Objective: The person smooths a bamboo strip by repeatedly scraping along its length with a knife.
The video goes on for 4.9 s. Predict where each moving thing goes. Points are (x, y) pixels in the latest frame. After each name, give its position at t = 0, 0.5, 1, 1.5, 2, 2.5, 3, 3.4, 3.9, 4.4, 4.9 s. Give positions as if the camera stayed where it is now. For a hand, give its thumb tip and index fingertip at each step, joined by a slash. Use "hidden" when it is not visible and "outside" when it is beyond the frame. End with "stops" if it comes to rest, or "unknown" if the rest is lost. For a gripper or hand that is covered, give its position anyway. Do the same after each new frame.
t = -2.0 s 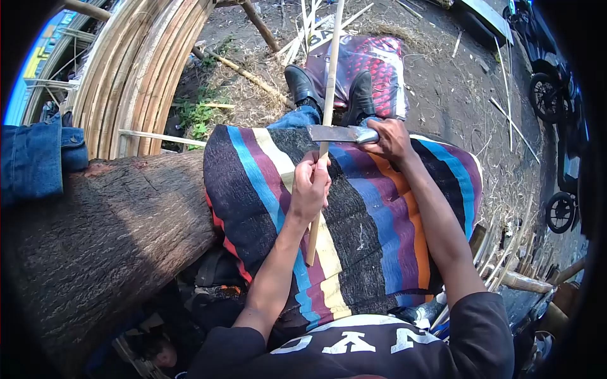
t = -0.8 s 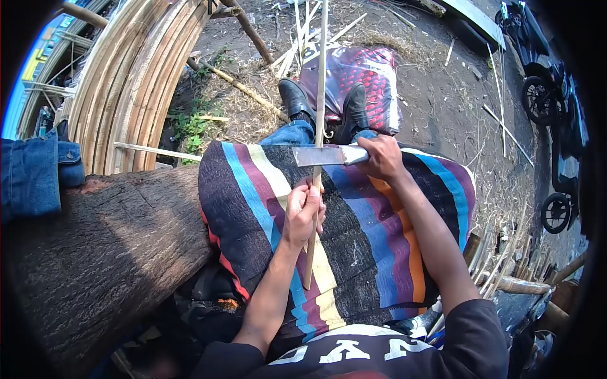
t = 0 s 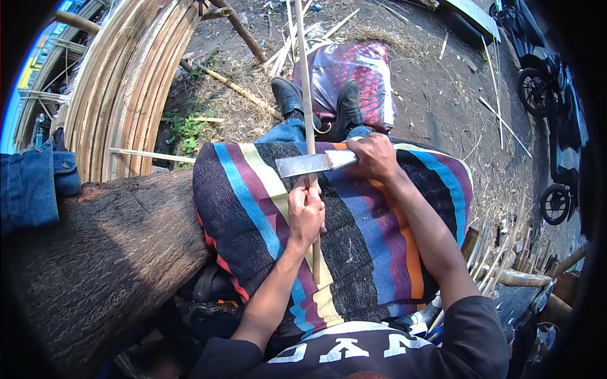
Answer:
long thin bamboo strip: (309, 121) (328, 124) (333, 127) (311, 122) (327, 123) (311, 117) (314, 125) (309, 128) (315, 129) (313, 124) (320, 123)
broad-bladed knife with metal handle: (322, 162) (327, 151) (381, 96) (318, 169) (324, 142) (334, 141) (327, 154) (317, 171) (339, 124) (332, 148) (324, 159)
left hand: (313, 185)/(318, 191) (325, 196)/(326, 199) (325, 187)/(329, 193) (314, 180)/(320, 177) (324, 181)/(326, 185) (313, 171)/(313, 169) (308, 177)/(316, 178) (309, 181)/(320, 186) (312, 182)/(317, 189) (315, 178)/(313, 179) (320, 179)/(317, 186)
right hand: (349, 156)/(353, 146) (354, 148)/(359, 142) (377, 122)/(383, 123) (346, 169)/(352, 160) (347, 156)/(351, 151) (355, 154)/(357, 148) (346, 163)/(351, 155) (344, 172)/(344, 158) (357, 139)/(363, 136) (355, 158)/(356, 151) (350, 165)/(355, 158)

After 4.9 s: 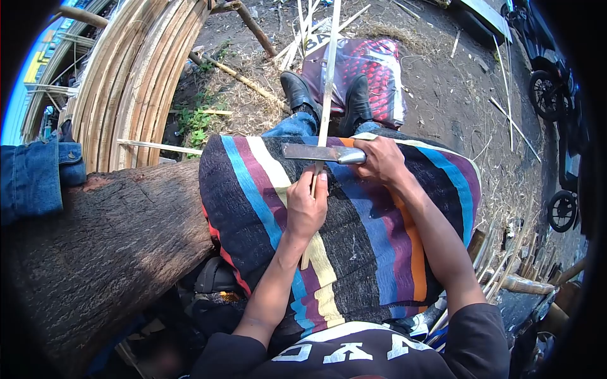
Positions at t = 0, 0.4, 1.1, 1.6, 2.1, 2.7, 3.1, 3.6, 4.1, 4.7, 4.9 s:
long thin bamboo strip: (325, 117) (324, 115) (324, 113) (338, 122) (321, 119) (339, 130) (326, 130) (305, 123) (324, 134) (295, 123) (303, 130)
broad-bladed knife with metal handle: (330, 153) (338, 137) (390, 95) (342, 157) (347, 137) (372, 105) (363, 115) (334, 169) (365, 99) (370, 102) (344, 116)
left hand: (324, 173)/(322, 180) (321, 169)/(321, 175) (320, 171)/(330, 170) (320, 181)/(333, 189) (310, 168)/(327, 175) (312, 174)/(327, 188) (316, 181)/(316, 196) (301, 176)/(308, 192) (315, 185)/(322, 205) (317, 163)/(325, 171) (329, 164)/(332, 172)
right hand: (356, 160)/(361, 153) (359, 139)/(366, 139) (394, 117)/(397, 118) (360, 152)/(366, 144) (366, 147)/(368, 139) (380, 124)/(384, 120) (372, 134)/(375, 135) (367, 170)/(367, 155) (375, 120)/(383, 119) (358, 131)/(361, 145) (344, 152)/(356, 163)

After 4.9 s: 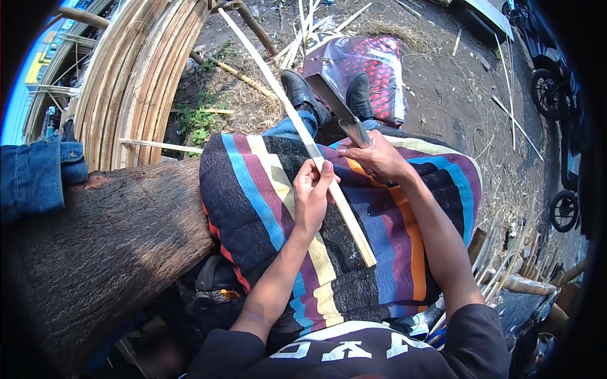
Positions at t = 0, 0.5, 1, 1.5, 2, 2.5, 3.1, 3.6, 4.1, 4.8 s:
long thin bamboo strip: (302, 128) (383, 105) (443, 102) (467, 93) hidden hidden (320, 194) (319, 181) (312, 182) (306, 177)
broad-bladed knife with metal handle: (342, 114) (393, 85) (454, 88) (508, 109) (497, 106) (486, 98) (368, 108) (366, 102) (326, 154) (338, 143)
left hand: (327, 161)/(331, 170) (415, 120)/(416, 141) (490, 130)/(485, 148) (453, 104)/(454, 83) unknown
right hand: (342, 150)/(355, 160) (379, 120)/(372, 101) (433, 111)/(424, 96) (480, 99)/(470, 101) (475, 98)/(458, 90) (462, 97)/(445, 92) (352, 143)/(358, 159) (352, 130)/(364, 153) (335, 168)/(351, 151) (341, 158)/(367, 143)

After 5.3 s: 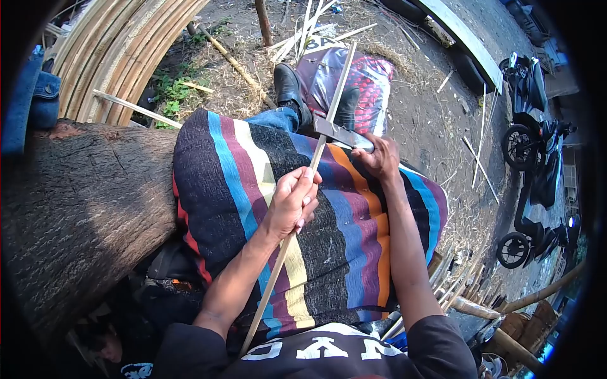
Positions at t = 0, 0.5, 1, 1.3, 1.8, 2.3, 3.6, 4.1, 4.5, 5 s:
long thin bamboo strip: (308, 182) (313, 187) (323, 218) (295, 210) (302, 183) (300, 181) (301, 182) (310, 183) (321, 190) (313, 192)
broad-bladed knife with metal handle: (347, 136) (375, 120) (404, 116) (434, 110) (415, 107) (387, 113) (323, 158) (345, 144) (402, 124) (349, 145)
left hand: (310, 170)/(319, 183) (309, 185)/(319, 200) (315, 223)/(321, 240) (292, 216)/(301, 227) (304, 160)/(318, 172) (304, 156)/(313, 167) (306, 166)/(311, 177) (313, 173)/(319, 184) (317, 189)/(324, 203) (314, 183)/(319, 195)
right hand: (347, 153)/(367, 146) (373, 136)/(388, 133) (403, 131)/(416, 139) (431, 118)/(428, 144) (429, 112)/(411, 140) (401, 118)/(380, 149) (330, 174)/(351, 162) (350, 158)/(369, 147) (396, 124)/(405, 144) (353, 161)/(367, 153)

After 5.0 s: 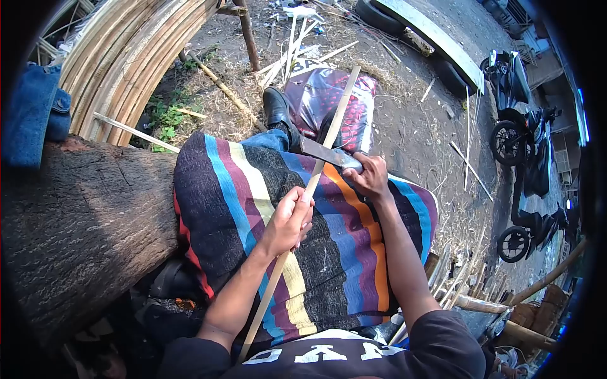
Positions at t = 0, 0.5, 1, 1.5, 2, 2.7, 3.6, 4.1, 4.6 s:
long thin bamboo strip: (305, 201) (306, 196) (322, 202) (320, 203) (302, 198) (307, 199) (292, 193) (289, 188) (308, 196)
broad-bladed knife with metal handle: (336, 157) (327, 174) (365, 138) (408, 123) (351, 138) (327, 148) (317, 176) (343, 142) (338, 152)
left hand: (305, 192)/(311, 203) (307, 195)/(311, 206) (321, 206)/(323, 217) (316, 206)/(320, 218) (306, 190)/(309, 200) (309, 198)/(312, 207) (295, 181)/(301, 189) (287, 179)/(297, 189) (307, 199)/(311, 204)
right hand: (340, 171)/(353, 163) (333, 191)/(353, 175) (365, 152)/(381, 150) (407, 132)/(406, 156) (363, 152)/(362, 170) (330, 167)/(338, 157) (325, 188)/(341, 173) (345, 157)/(349, 161) (342, 166)/(350, 154)

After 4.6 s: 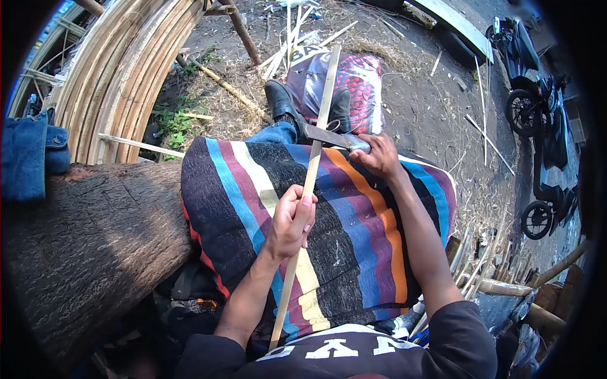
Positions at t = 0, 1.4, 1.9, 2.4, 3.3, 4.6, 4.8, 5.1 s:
long thin bamboo strip: (308, 191) (317, 194) (295, 184) (299, 195) (303, 197) (294, 199) stops
broad-bladed knife with metal handle: (341, 140) (359, 109) (323, 164) (307, 182) (362, 109) (305, 184) (312, 173) (320, 160)
left hand: (307, 195)/(313, 199) (318, 197)/(322, 203) (300, 183)/(309, 182) (302, 189)/(309, 198) (310, 193)/(317, 190) (305, 196)/(301, 188) (300, 190)/(304, 195) (298, 182)/(306, 188)
right hand: (345, 155)/(355, 140) (362, 121)/(375, 133) (332, 175)/(347, 169) (319, 196)/(340, 177) (365, 122)/(386, 130) (317, 197)/(341, 180) (322, 187)/(347, 170) (329, 172)/(353, 157)

